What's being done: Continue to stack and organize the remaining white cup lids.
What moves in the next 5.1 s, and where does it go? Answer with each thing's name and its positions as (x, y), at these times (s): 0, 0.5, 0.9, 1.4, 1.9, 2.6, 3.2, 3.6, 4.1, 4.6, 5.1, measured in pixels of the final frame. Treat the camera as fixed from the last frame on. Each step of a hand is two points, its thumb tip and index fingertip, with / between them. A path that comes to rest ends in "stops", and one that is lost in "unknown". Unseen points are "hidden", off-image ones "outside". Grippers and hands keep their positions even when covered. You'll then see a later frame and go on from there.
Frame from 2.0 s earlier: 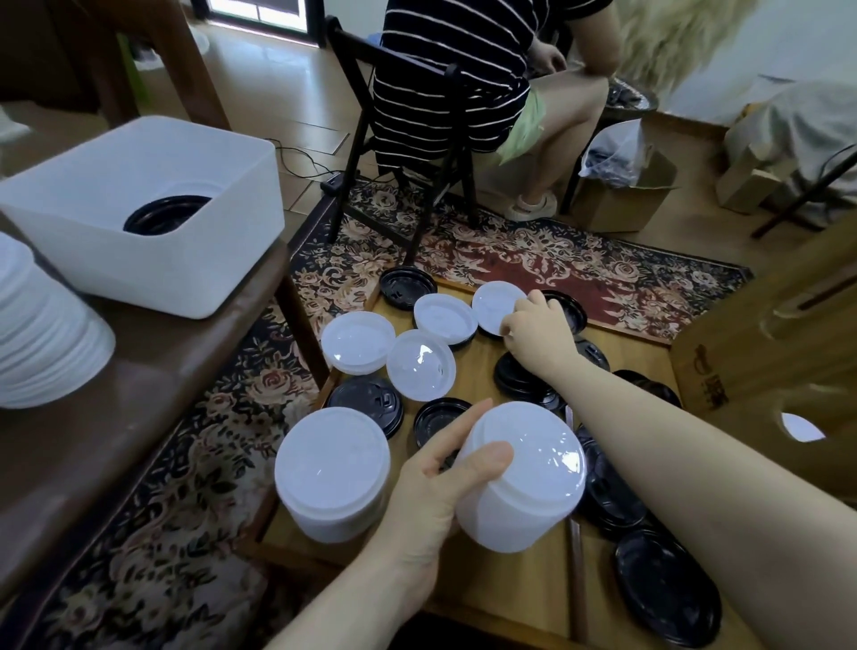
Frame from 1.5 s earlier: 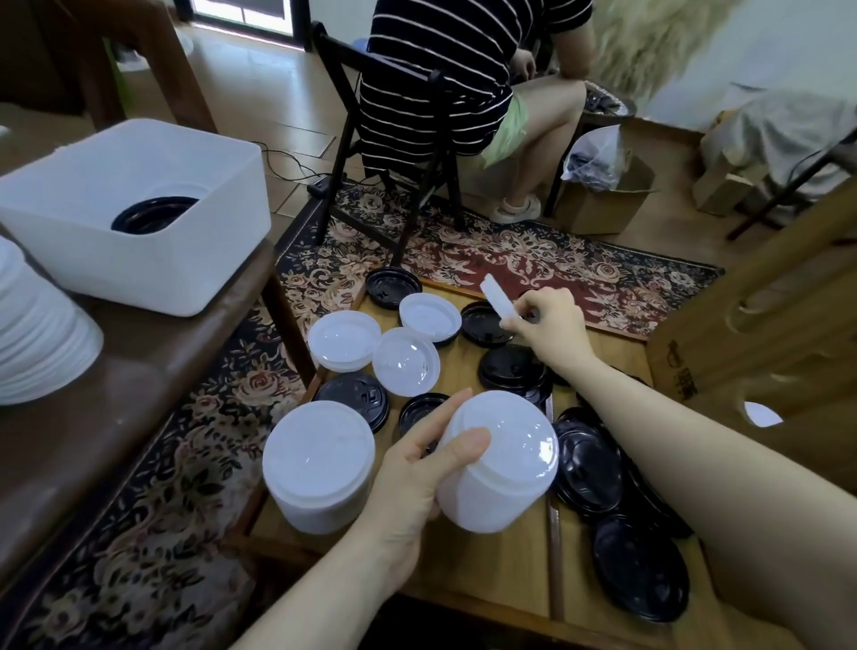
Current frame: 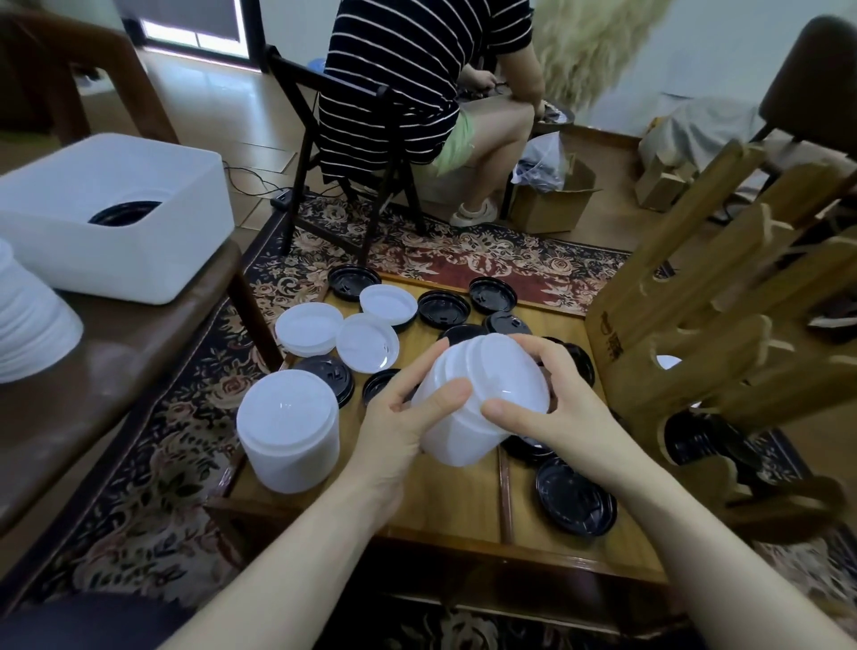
stack of white cup lids: (462, 409) (471, 405) (470, 404) (457, 381) (378, 349) (107, 294) outside outside outside outside outside
left hand: (485, 386)/(459, 340) (476, 392)/(463, 343) (472, 391)/(461, 350) (438, 370)/(428, 322) (336, 332)/(324, 286) outside outside outside outside outside outside
right hand: (482, 411)/(499, 338) (490, 399)/(486, 329) (480, 419)/(494, 346) (511, 377)/(514, 329) (417, 340)/(404, 316) (65, 250)/(106, 236) outside outside outside outside outside

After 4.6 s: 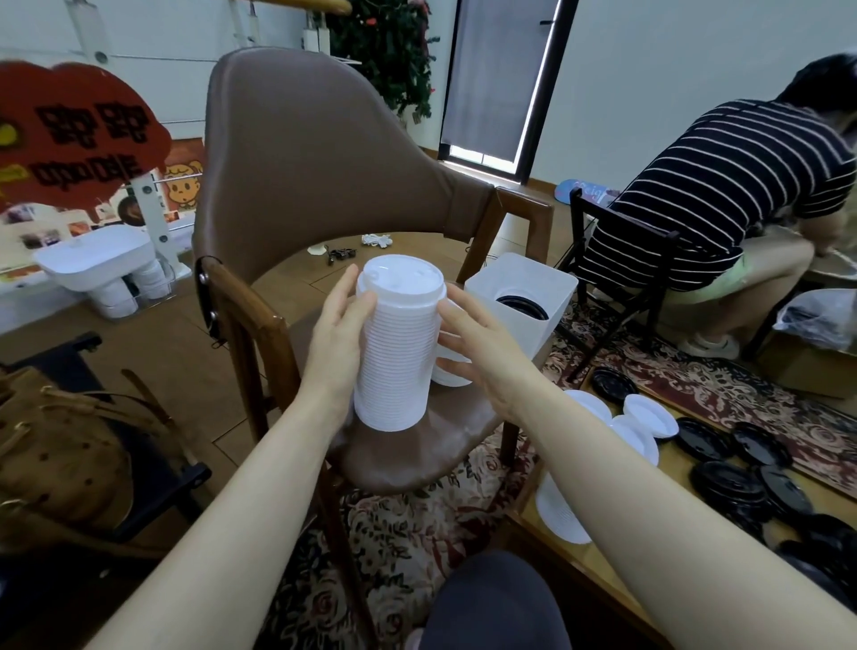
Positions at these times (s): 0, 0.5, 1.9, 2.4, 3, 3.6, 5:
stack of white cup lids: (400, 315) (398, 317) (438, 317) stops
white cup lid: (635, 440) (635, 440) (635, 440) (638, 434) (647, 397) (603, 389) (637, 419)
white cup lid: (651, 415) (651, 415) (651, 415) (651, 415) (651, 415) (655, 414) (665, 438)
left hand: (370, 285)/(357, 260) (401, 302)/(354, 262) (607, 403)/(602, 378) (598, 402)/(594, 385) (641, 393)/(642, 391) (600, 382)/(594, 377) (661, 410)/(653, 393)
right hand: (433, 295)/(434, 282) (437, 313)/(438, 287) (665, 466)/(663, 443) (635, 450)/(632, 454) (662, 424)/(651, 418) (666, 426)/(666, 411) (703, 408)/(696, 412)

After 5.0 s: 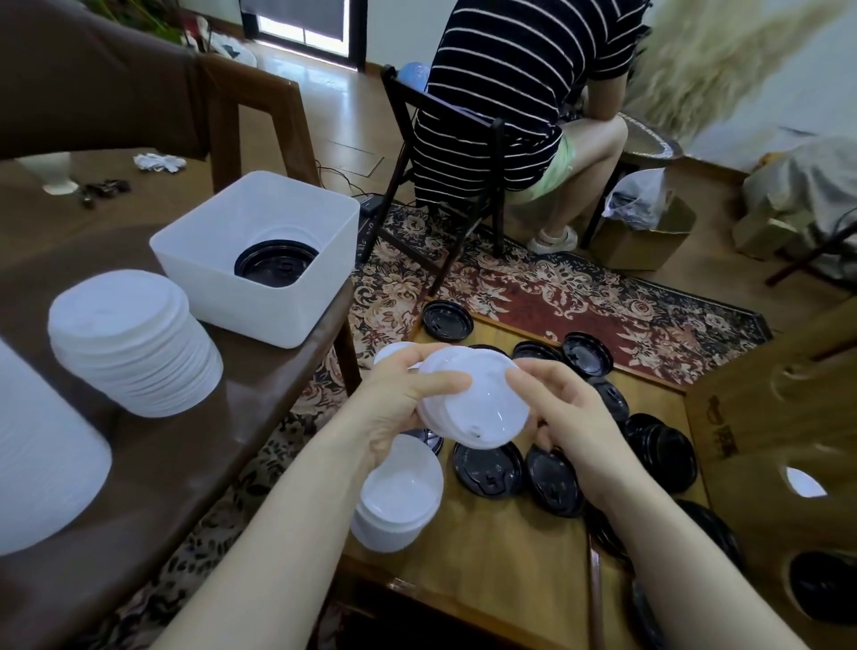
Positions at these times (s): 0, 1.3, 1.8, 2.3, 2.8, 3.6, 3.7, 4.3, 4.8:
white cup lid: (482, 398) (444, 355) (377, 361) (377, 361) (406, 361) (424, 378) (426, 382) hidden hidden
white cup lid: (394, 355) (394, 355) (394, 355) (423, 367) (500, 340) (452, 359) (457, 368) (443, 352) (441, 361)
left hand: (465, 377)/(461, 351) (429, 348)/(436, 328) (368, 356)/(372, 320) (369, 355)/(371, 322) (391, 345)/(390, 316) (443, 357)/(438, 325) (447, 362)/(446, 329) (436, 332)/(446, 325) (439, 348)/(441, 321)
right hand: (509, 369)/(506, 370) (465, 363)/(469, 351) (413, 379)/(411, 340) (450, 401)/(447, 399) (521, 362)/(511, 362) (476, 385)/(473, 400) (498, 365)/(494, 380) (483, 365)/(485, 366) (477, 370)/(481, 363)

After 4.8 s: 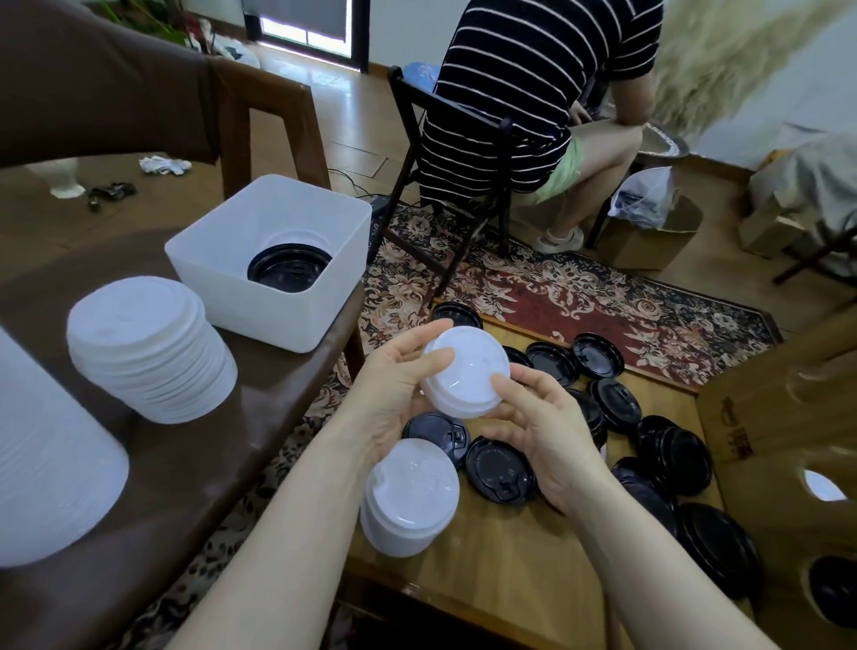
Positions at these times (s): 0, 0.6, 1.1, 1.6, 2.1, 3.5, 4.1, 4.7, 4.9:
white cup lid: (466, 369) (403, 350) (411, 348) (546, 418) (537, 541) hidden hidden hidden hidden
white cup lid: hidden (450, 383) (477, 359) (638, 410) (598, 531) (602, 524) (611, 540) (593, 528) (558, 495)
left hand: (453, 352)/(455, 325) (396, 339)/(386, 304) (402, 339)/(395, 305) (528, 404)/(528, 362) (537, 501)/(540, 464) (574, 525)/(551, 470) (534, 482)/(565, 482) (564, 512)/(562, 466) (527, 478)/(516, 444)
right hand: (492, 374)/(495, 366) (470, 413)/(461, 395) (497, 381)/(495, 381) (678, 452)/(649, 414) (618, 625)/(612, 497) (618, 608)/(626, 489) (602, 620)/(622, 511) (587, 616)/(614, 484) (564, 594)/(585, 470)

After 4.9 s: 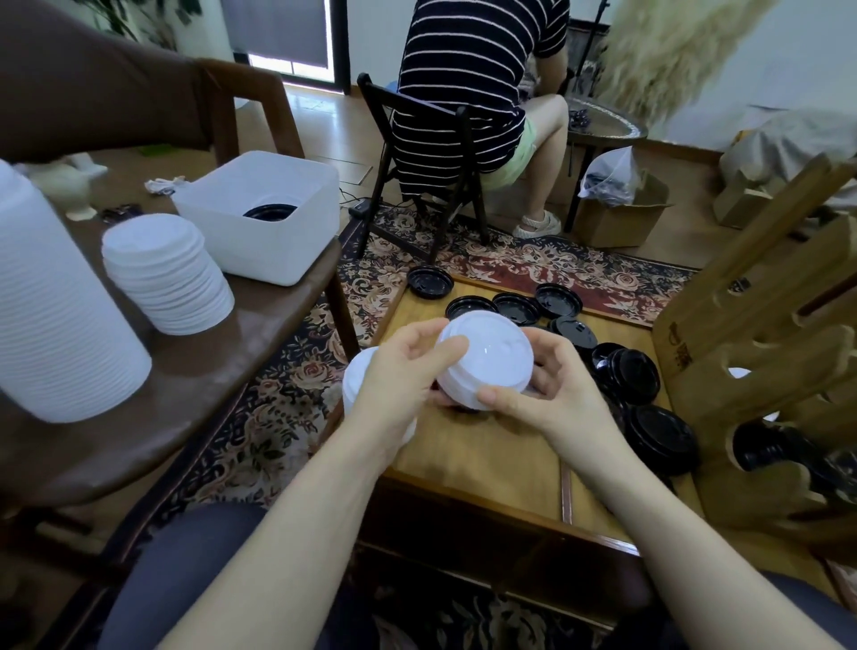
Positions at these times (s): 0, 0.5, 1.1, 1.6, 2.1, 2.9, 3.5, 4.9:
white cup lid: (487, 354) (397, 321) (394, 338) (411, 336) (381, 365) (380, 367) (377, 368) (385, 355)
left hand: (459, 338)/(454, 322) (365, 311)/(369, 309) (371, 334)/(374, 325) (379, 420)/(341, 325) (386, 420)/(340, 336) (385, 425)/(338, 331) (386, 422)/(339, 336) (398, 327)/(390, 277)
right hand: (482, 402)/(509, 335) (403, 350)/(429, 301) (370, 390)/(401, 300) (387, 377)/(421, 301) (363, 405)/(390, 324) (373, 414)/(373, 336) (354, 403)/(390, 342) (463, 392)/(463, 373)

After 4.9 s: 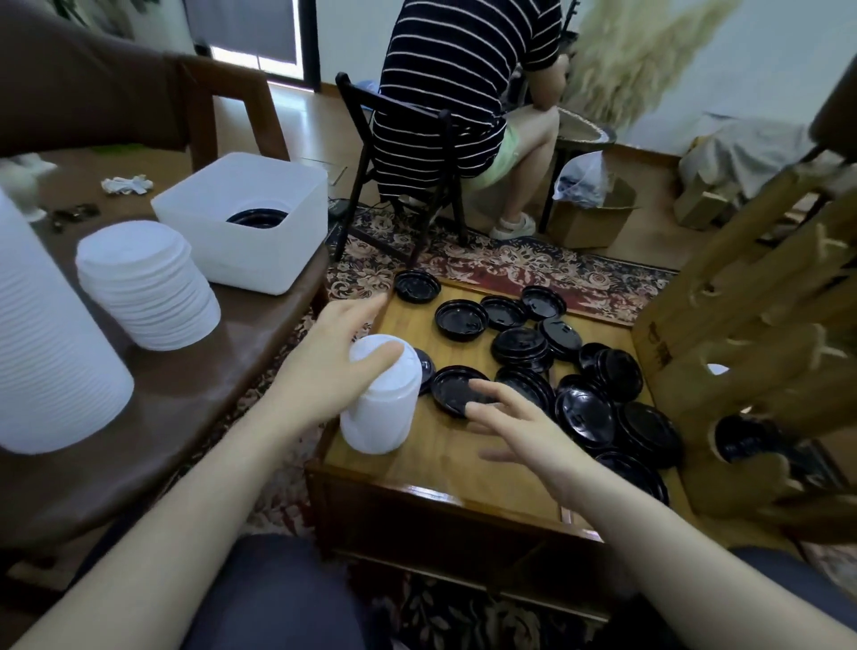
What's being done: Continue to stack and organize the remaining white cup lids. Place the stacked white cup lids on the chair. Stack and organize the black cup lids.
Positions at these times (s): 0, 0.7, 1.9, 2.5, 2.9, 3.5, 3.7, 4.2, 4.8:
black cup lid: (524, 390) (521, 393) (544, 439) (501, 432) (504, 430) (511, 438) (511, 439) hidden hidden
black cup lid: (585, 415) (585, 415) (585, 415) (582, 416) (559, 415) (535, 429) (534, 431) (536, 443) (559, 478)
left hand: (400, 336)/(388, 285) (501, 442)/(501, 412) (552, 446)/(544, 426) (505, 417)/(509, 407) (508, 398)/(527, 400) (536, 416)/(537, 399) (534, 420)/(539, 403) (549, 444)/(547, 413) (557, 481)/(559, 427)
right hand: (466, 400)/(463, 379) (520, 428)/(523, 408) (563, 440)/(560, 440) (563, 437)/(592, 380) (546, 452)/(557, 378) (519, 469)/(534, 385) (519, 474)/(534, 386) (519, 488)/(543, 400) (571, 526)/(575, 430)

